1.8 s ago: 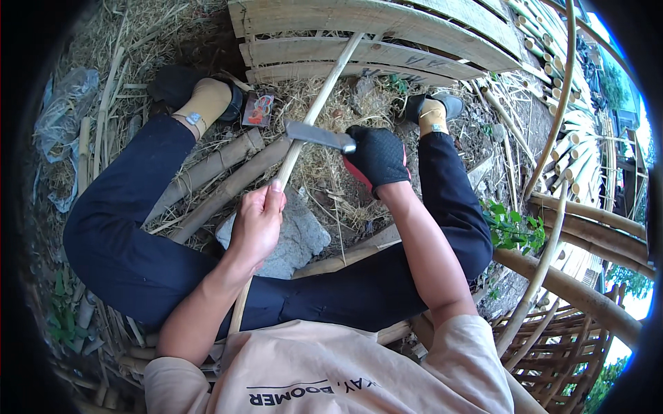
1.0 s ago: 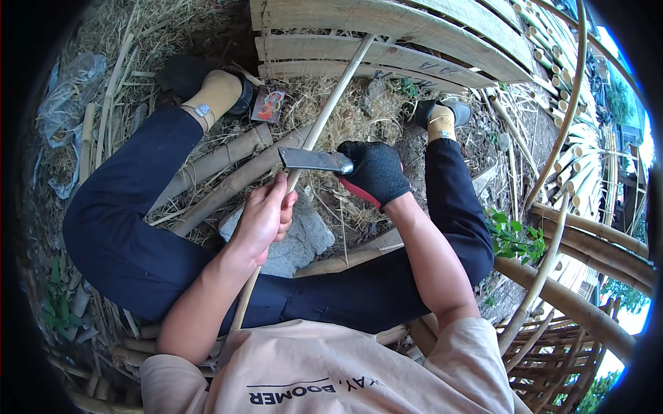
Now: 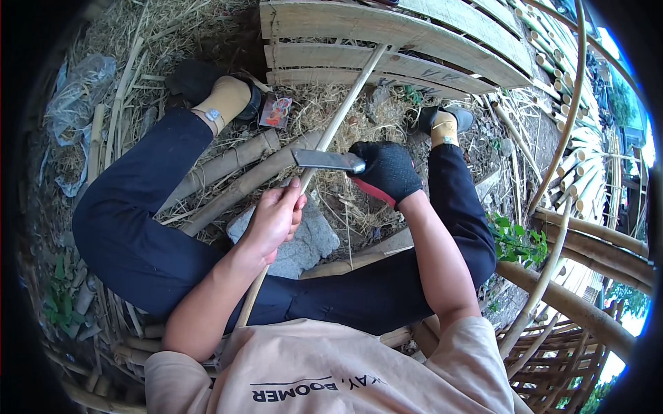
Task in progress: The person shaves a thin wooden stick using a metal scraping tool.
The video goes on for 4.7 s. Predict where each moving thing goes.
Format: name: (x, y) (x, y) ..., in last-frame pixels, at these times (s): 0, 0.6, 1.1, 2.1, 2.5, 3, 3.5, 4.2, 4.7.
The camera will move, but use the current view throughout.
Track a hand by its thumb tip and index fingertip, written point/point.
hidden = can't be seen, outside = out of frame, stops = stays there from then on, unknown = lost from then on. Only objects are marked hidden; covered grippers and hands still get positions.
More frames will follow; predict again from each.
flat metal scraping knife: (336, 161) (374, 122) (334, 161) (377, 117) (324, 163) (322, 160) (374, 119) (332, 158) (376, 118)
right hand: (350, 168)/(352, 157) (380, 141)/(383, 137) (348, 170)/(353, 158) (380, 138)/(386, 136) (344, 171)/(349, 164) (351, 167)/(351, 160) (380, 138)/(388, 139) (357, 162)/(357, 155) (382, 135)/(388, 135)

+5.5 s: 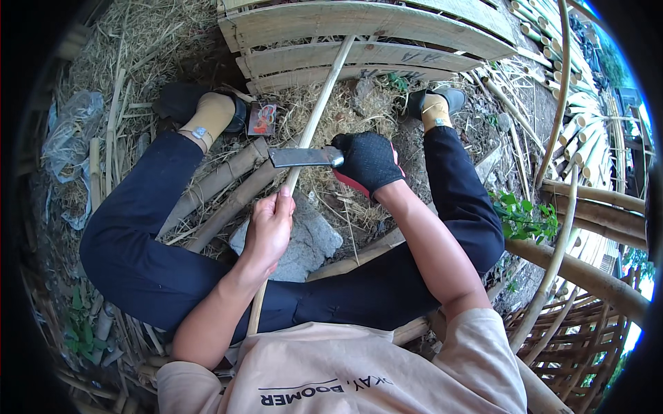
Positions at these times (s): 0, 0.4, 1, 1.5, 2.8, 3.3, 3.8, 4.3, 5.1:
flat metal scraping knife: (314, 157) (332, 139) (318, 153) (329, 138) (333, 129) (330, 126) (343, 116) (317, 138) (300, 175)
right hand: (337, 161)/(339, 156) (349, 145)/(352, 141) (338, 160)/(342, 153) (347, 148)/(349, 143) (353, 142)/(357, 136) (356, 135)/(357, 131) (359, 133)/(366, 126) (345, 143)/(349, 139) (328, 181)/(332, 173)

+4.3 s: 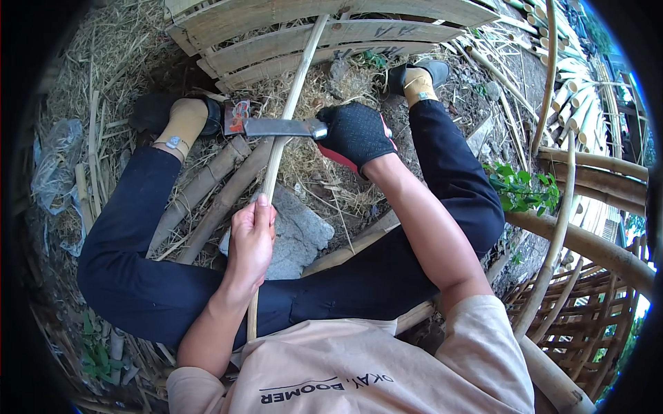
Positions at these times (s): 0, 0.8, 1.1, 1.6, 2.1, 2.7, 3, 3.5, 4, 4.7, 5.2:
thin bamboo stick: (272, 170) (268, 181) (273, 172) (275, 174) (276, 180) (289, 164) (281, 169) (274, 171) (282, 170) (268, 176) (274, 173)
flat metal scraping knife: (294, 128) (280, 169) (306, 114) (307, 123) (285, 163) (345, 83) (306, 127) (297, 137) (339, 88) (286, 154) (332, 99)
right hand: (324, 129)/(329, 125) (310, 172)/(314, 162) (329, 131)/(334, 125) (326, 135)/(330, 127) (316, 164)/(320, 155) (359, 103)/(365, 101) (332, 137)/(337, 129) (324, 138)/(328, 133) (348, 112)/(354, 109) (315, 158)/(317, 152) (348, 116)/(354, 112)

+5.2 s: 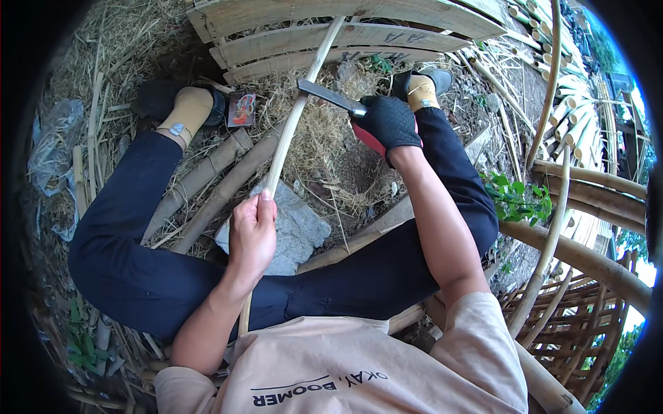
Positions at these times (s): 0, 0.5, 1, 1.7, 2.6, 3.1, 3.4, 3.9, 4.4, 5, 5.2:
thin bamboo stick: (277, 168) (270, 177) (279, 172) (268, 182) (284, 171) (275, 172) (283, 168) (277, 170) stops
flat metal scraping knife: (338, 99) (295, 156) (337, 103) (288, 167) (363, 83) (301, 146) (347, 95) (305, 134) (283, 171) (346, 93) (328, 103)
right hand: (352, 117)/(357, 114) (318, 163)/(321, 154) (351, 120)/(354, 116) (312, 171)/(315, 160) (362, 102)/(374, 102) (322, 148)/(323, 142) (355, 112)/(360, 110) (318, 145)/(326, 134) (312, 173)/(313, 161) (355, 111)/(360, 108) (340, 121)/(348, 114)

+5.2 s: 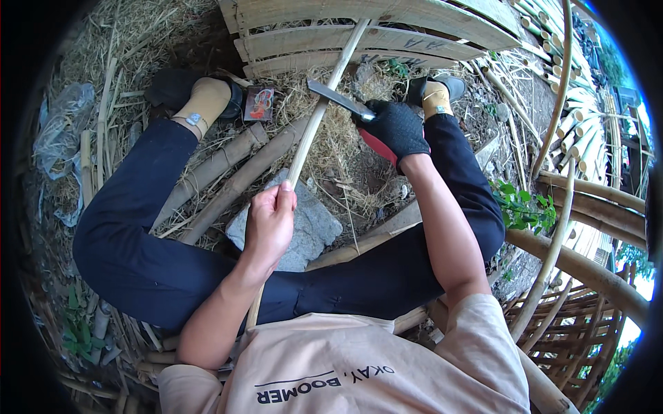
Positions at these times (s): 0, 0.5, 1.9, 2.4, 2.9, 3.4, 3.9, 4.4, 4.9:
thin bamboo stick: (296, 167) (293, 168) (297, 164) (303, 166) (295, 165) (293, 161) (306, 162) stops
flat metal scraping knife: (347, 103) (311, 144) (357, 96) (318, 145) (311, 140) (330, 108) (357, 91) (357, 83) (320, 136)
right hand: (359, 121)/(365, 115) (336, 148)/(338, 143) (369, 115)/(372, 113) (345, 154)/(346, 147) (348, 144)/(344, 140) (363, 121)/(364, 117) (373, 108)/(378, 107) (368, 111)/(371, 109) (356, 136)/(354, 126)

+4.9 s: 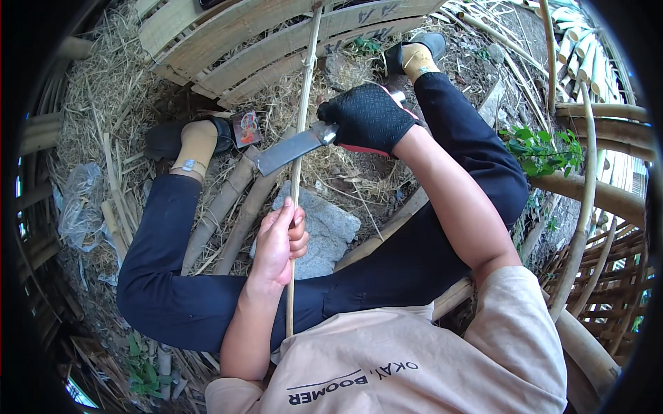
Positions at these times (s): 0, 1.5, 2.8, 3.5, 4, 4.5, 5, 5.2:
flat metal scraping knife: (304, 143) (340, 72) (300, 174) (317, 117) (326, 89) (301, 170) (325, 101) (333, 90)
right hand: (338, 130)/(334, 121) (352, 92)/(365, 87) (329, 176)/(335, 164) (341, 124)/(343, 116) (344, 106)/(348, 94) (330, 169)/(329, 158) (344, 116)/(347, 110) (351, 103)/(357, 97)

